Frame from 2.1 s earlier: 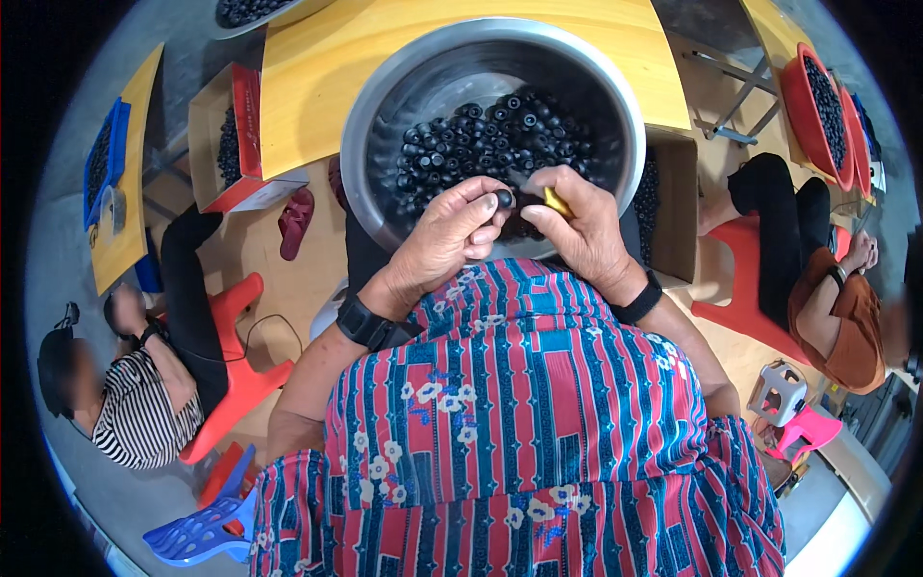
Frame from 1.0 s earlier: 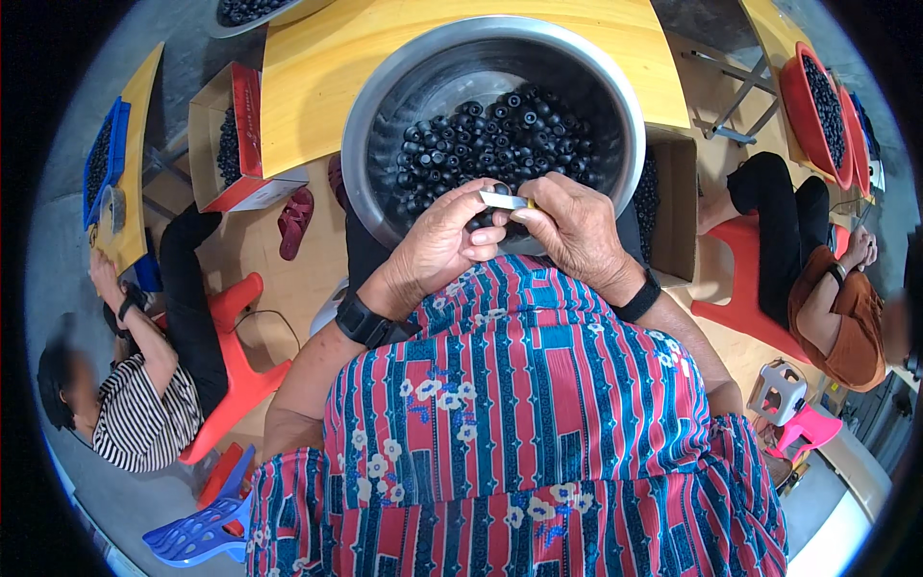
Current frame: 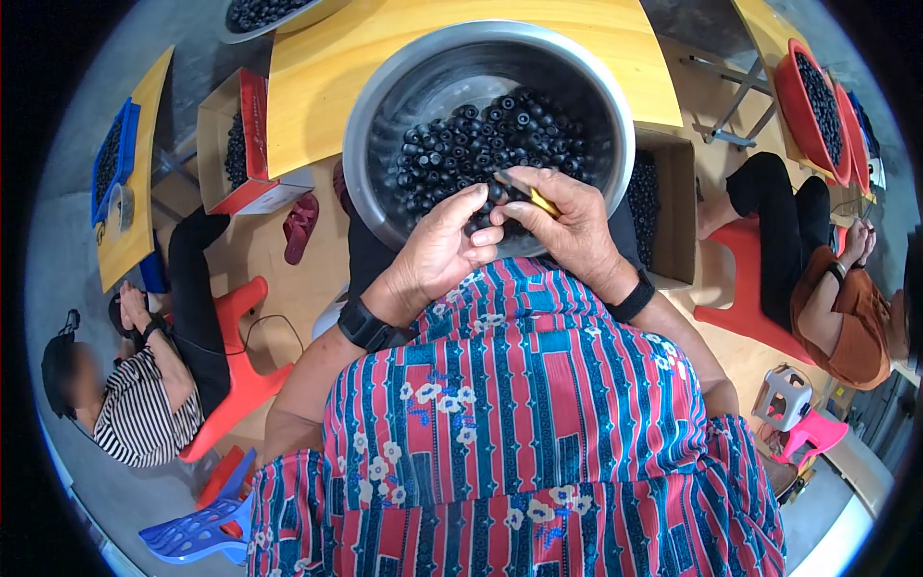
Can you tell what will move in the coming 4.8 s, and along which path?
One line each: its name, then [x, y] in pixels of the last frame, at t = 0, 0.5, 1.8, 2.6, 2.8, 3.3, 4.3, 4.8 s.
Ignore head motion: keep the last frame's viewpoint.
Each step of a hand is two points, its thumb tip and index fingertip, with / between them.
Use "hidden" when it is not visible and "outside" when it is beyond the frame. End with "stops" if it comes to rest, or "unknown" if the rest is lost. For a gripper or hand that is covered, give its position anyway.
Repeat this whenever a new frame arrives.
yellow-handled utility knife: [535, 196] [513, 219] [490, 168] [544, 162] [544, 164] [547, 167] [526, 181] [522, 185]
small round black cap: hidden hidden hidden hidden hidden [462, 193] [488, 184] [495, 190]
left hand: [478, 185]/[499, 194] [472, 180]/[486, 190] [605, 60]/[627, 70] [449, 220]/[462, 192] [457, 220]/[462, 207] [463, 206]/[467, 188] [477, 176]/[483, 156] [484, 185]/[491, 167]
right hand: [513, 207]/[507, 174] [507, 228]/[490, 184] [471, 181]/[474, 158] [525, 171]/[522, 142] [525, 174]/[522, 147] [527, 177]/[526, 152] [501, 200]/[501, 167] [499, 206]/[495, 173]

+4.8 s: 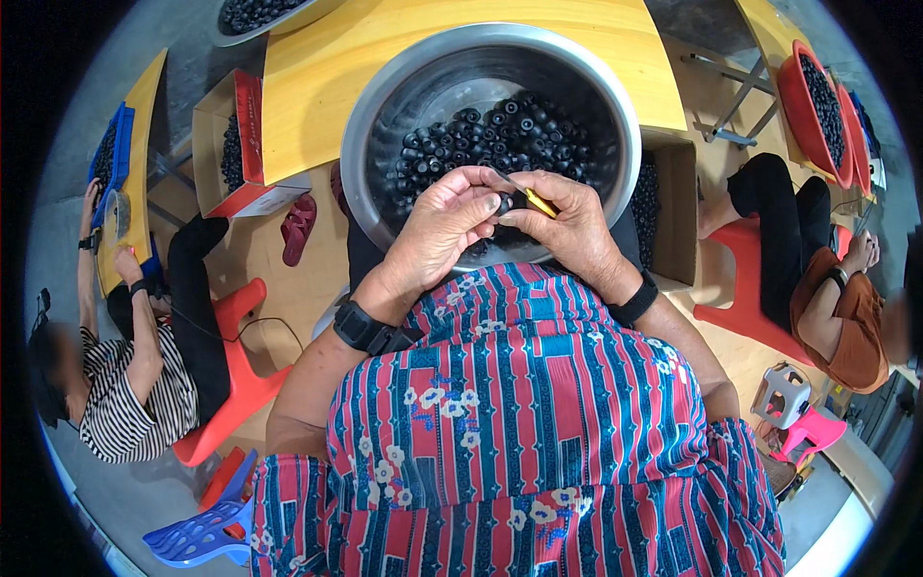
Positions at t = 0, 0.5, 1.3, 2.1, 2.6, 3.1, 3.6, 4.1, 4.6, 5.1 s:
yellow-handled utility knife: [529, 196] [533, 194] [521, 205] [517, 207] [526, 180] [521, 213] [521, 212] [516, 215] [536, 210] [542, 203]
small round black cap: [502, 202] [500, 200] [490, 194] [494, 197] [492, 199] [494, 199] [496, 202] [485, 194] [452, 187] hidden
left hand: [491, 198]/[498, 178] [480, 193]/[493, 185] [480, 193]/[497, 193] [484, 200]/[502, 198] [480, 192]/[499, 197] [486, 199]/[499, 197] [487, 200]/[505, 201] [472, 197]/[496, 186] [441, 172]/[465, 176] [462, 200]/[462, 166]
right hand: [506, 218]/[502, 184] [508, 213]/[506, 184] [510, 221]/[521, 207] [508, 221]/[523, 208] [526, 192]/[535, 194] [510, 229]/[522, 212] [511, 228]/[525, 212] [505, 231]/[494, 182] [522, 223]/[509, 194] [527, 212]/[516, 187]

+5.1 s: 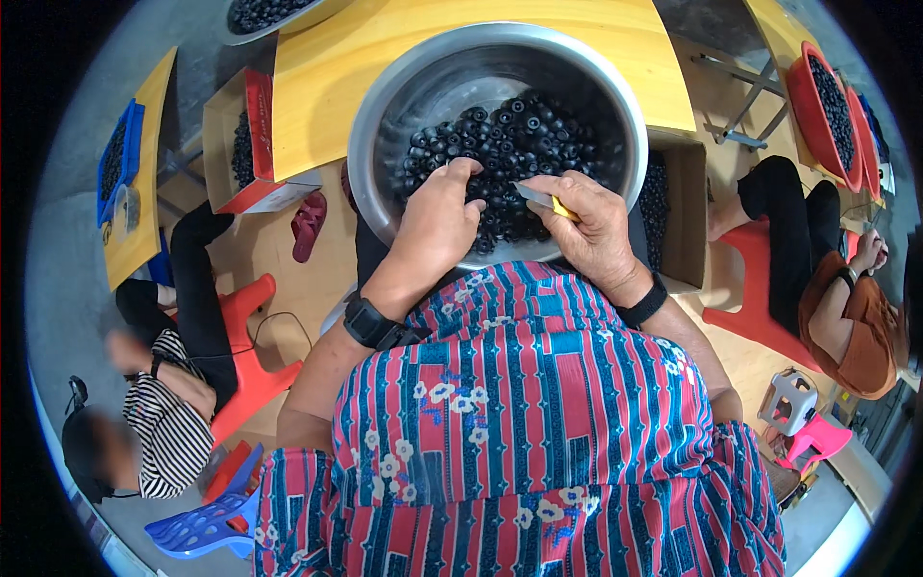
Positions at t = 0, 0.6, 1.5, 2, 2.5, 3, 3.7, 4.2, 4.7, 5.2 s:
yellow-handled utility knife: [552, 203] [550, 200] [539, 204] [524, 214] [524, 214] [544, 172] [523, 223] [526, 215] [556, 188] [547, 192]
small round black cap: hidden [475, 188] [518, 210] [498, 201] [502, 203] [505, 211] [490, 197] [497, 199] hidden hidden
left hand: [474, 199]/[474, 165] [472, 197]/[472, 178] [505, 207]/[515, 217] [491, 194]/[508, 200] [493, 196]/[511, 206] [494, 198]/[514, 211] [485, 194]/[505, 192] [485, 194]/[506, 199] [474, 189]/[481, 169] [450, 187]/[454, 166]
right hand: [538, 212]/[527, 187] [533, 209]/[526, 185] [517, 223]/[514, 198] [520, 225]/[530, 214] [516, 228]/[530, 215] [537, 189]/[545, 188] [516, 235]/[496, 183] [518, 235]/[500, 184] [533, 199]/[533, 163] [524, 203]/[523, 167]

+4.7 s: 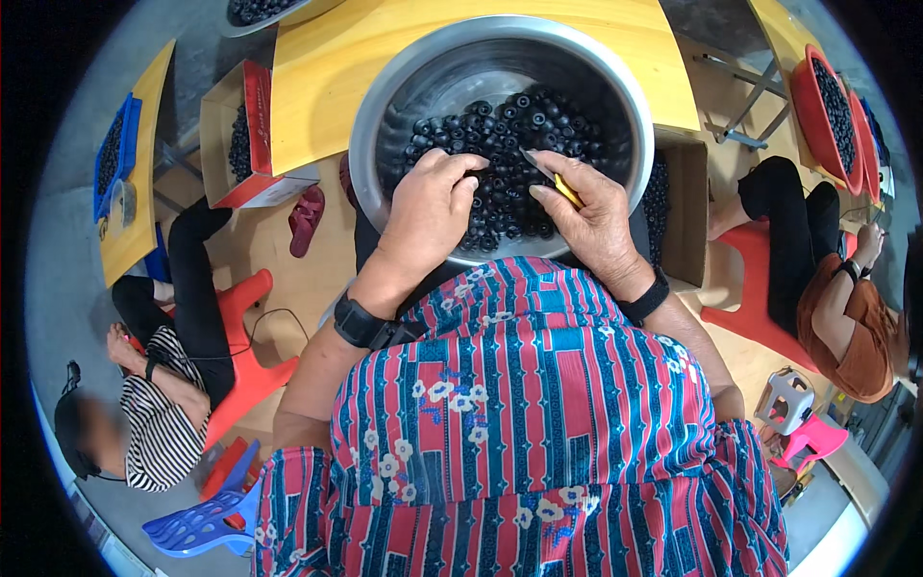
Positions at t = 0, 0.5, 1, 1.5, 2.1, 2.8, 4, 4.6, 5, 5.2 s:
yellow-handled utility knife: [558, 183] [550, 187] [548, 187] [543, 201] [543, 196] [542, 195] [525, 201] [537, 176] [548, 192] [533, 205]
small round black cap: hidden hidden hidden [518, 203] [516, 202] [513, 200] [503, 190] [503, 197] [499, 191] [494, 186]
left hand: [475, 183]/[482, 163] [450, 181]/[454, 160] [450, 184]/[449, 166] [508, 202]/[511, 200] [497, 190]/[524, 197] [500, 193]/[522, 198] [491, 190]/[511, 193] [490, 194]/[510, 197] [487, 186]/[503, 191] [483, 186]/[501, 184]
right hand: [535, 194]/[535, 157] [526, 198]/[525, 162] [529, 198]/[524, 165] [520, 216]/[515, 178] [518, 216]/[511, 189] [516, 216]/[511, 184] [516, 214]/[529, 205] [536, 187]/[545, 190] [526, 203]/[519, 175] [519, 216]/[506, 179]

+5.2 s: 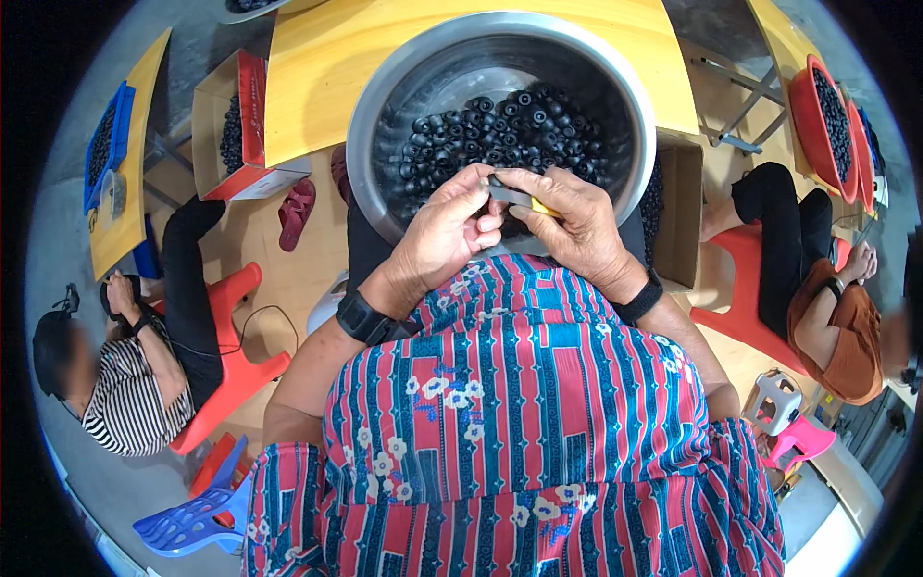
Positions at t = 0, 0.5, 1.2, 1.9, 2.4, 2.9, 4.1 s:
yellow-handled utility knife: [532, 202] [529, 217] [570, 182] [562, 184] [539, 191] [543, 192] [521, 205]
small round black cap: hidden hidden hidden [487, 159] [515, 191] [517, 200] [498, 192]
left hand: [482, 181]/[501, 180] [471, 179]/[492, 177] [523, 134]/[528, 101] [475, 152]/[496, 150] [497, 187]/[521, 179] [503, 198]/[522, 195] [492, 188]/[508, 201]
right hand: [517, 212]/[506, 175] [526, 219]/[504, 185] [549, 182]/[546, 156] [533, 186]/[535, 158] [515, 204]/[510, 170] [512, 212]/[517, 186] [515, 215]/[526, 206]

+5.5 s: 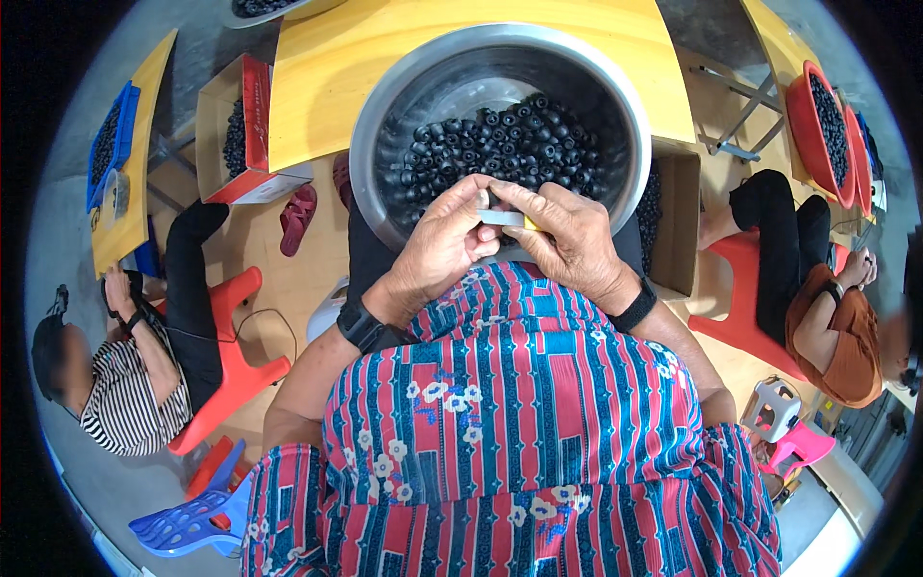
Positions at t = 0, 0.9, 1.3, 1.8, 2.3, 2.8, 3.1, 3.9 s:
yellow-handled utility knife: [525, 221] [599, 184] [596, 186] [553, 205] [539, 204] [548, 200] [527, 211] [520, 214]
small round black cap: hidden hidden hidden [515, 200] [516, 208] [504, 208] [490, 195] [495, 201]
left hand: [486, 197]/[502, 193] [526, 164]/[532, 160] [528, 162]/[529, 139] [498, 192]/[514, 196] [497, 198]/[514, 212] [498, 202]/[519, 207] [479, 193]/[498, 200] [487, 201]/[500, 203]
right hand: [513, 230]/[496, 180] [571, 183]/[573, 154] [567, 183]/[570, 154] [523, 211]/[526, 181] [515, 218]/[512, 193] [524, 206]/[523, 189] [516, 222]/[528, 214] [509, 228]/[530, 217]

